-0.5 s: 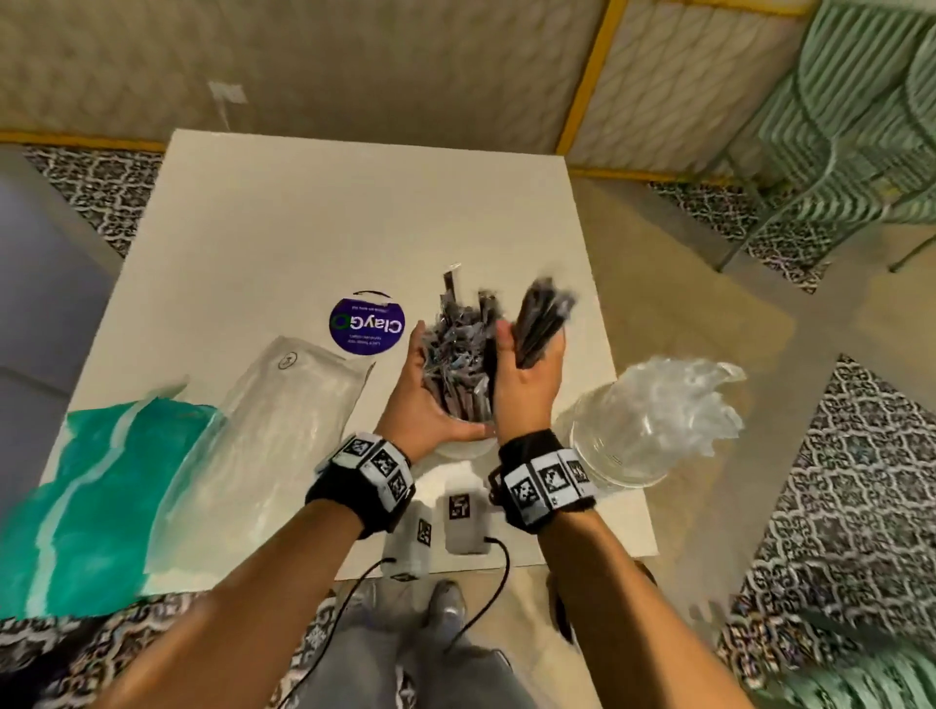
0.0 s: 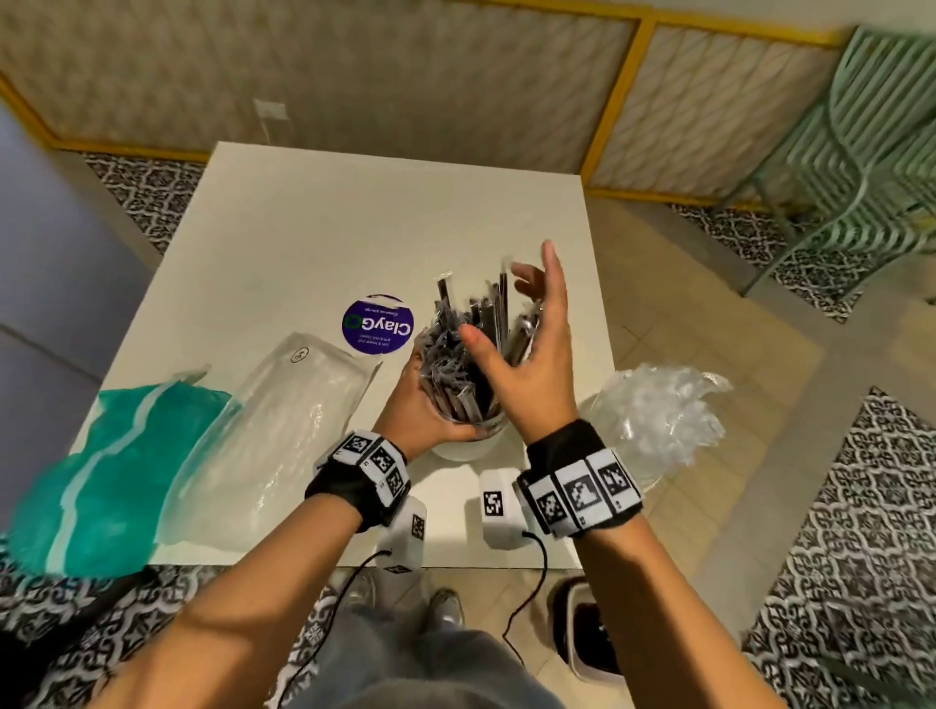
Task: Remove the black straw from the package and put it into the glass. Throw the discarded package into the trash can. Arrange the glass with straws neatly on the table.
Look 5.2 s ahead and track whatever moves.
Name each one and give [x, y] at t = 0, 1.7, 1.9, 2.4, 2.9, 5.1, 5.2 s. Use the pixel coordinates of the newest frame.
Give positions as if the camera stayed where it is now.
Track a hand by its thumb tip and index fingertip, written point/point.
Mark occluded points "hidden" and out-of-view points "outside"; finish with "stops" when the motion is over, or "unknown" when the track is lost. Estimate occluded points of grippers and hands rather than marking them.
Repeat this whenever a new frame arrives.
teal plastic package: [110, 475] [141, 473] [141, 476] [118, 496] hidden [600, 634] [600, 634]
clear plastic package: [271, 441] [235, 451] [237, 444] [224, 446] hidden hidden hidden
left hand: [493, 430]/[454, 334] [121, 546]/[131, 480] [145, 520]/[161, 506] [135, 474]/[146, 486] unknown
right hand: [470, 319]/[534, 249] [178, 529]/[176, 527] [168, 511]/[195, 496] [182, 513]/[189, 489] unknown

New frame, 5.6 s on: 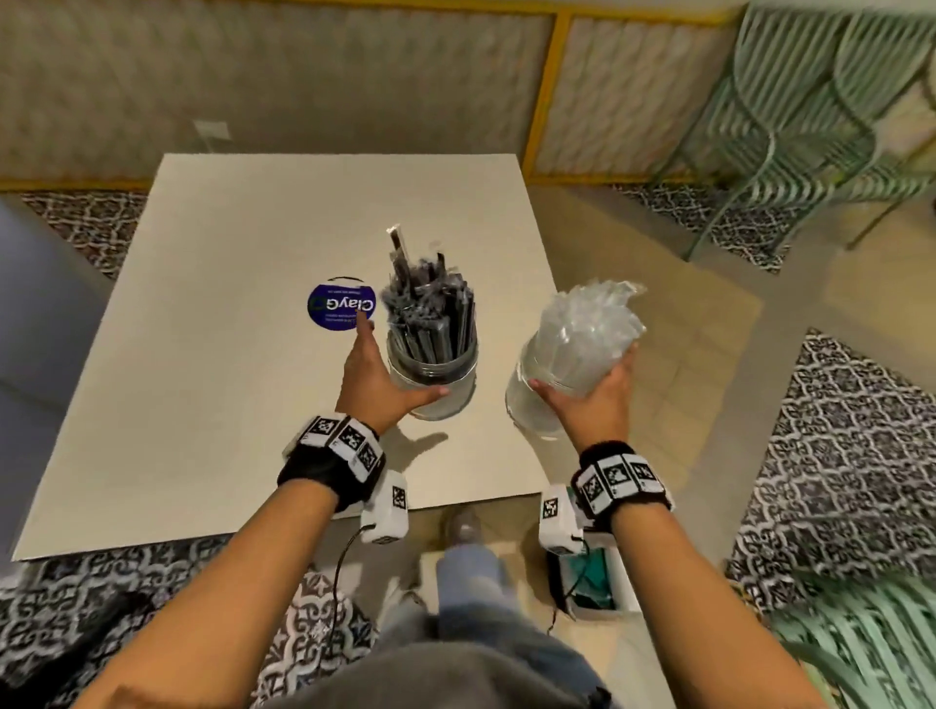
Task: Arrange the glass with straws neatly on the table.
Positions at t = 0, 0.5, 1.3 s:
glass jar of black straws: [433, 365] [423, 300] [390, 163]
glass jar of clear straws: [565, 371] [525, 280] [478, 150]
left hand: [446, 388]/[369, 310] [448, 294]/[369, 233] [405, 134]/[341, 102]
right hand: [530, 382]/[629, 339] [500, 279]/[565, 235] [453, 134]/[495, 114]

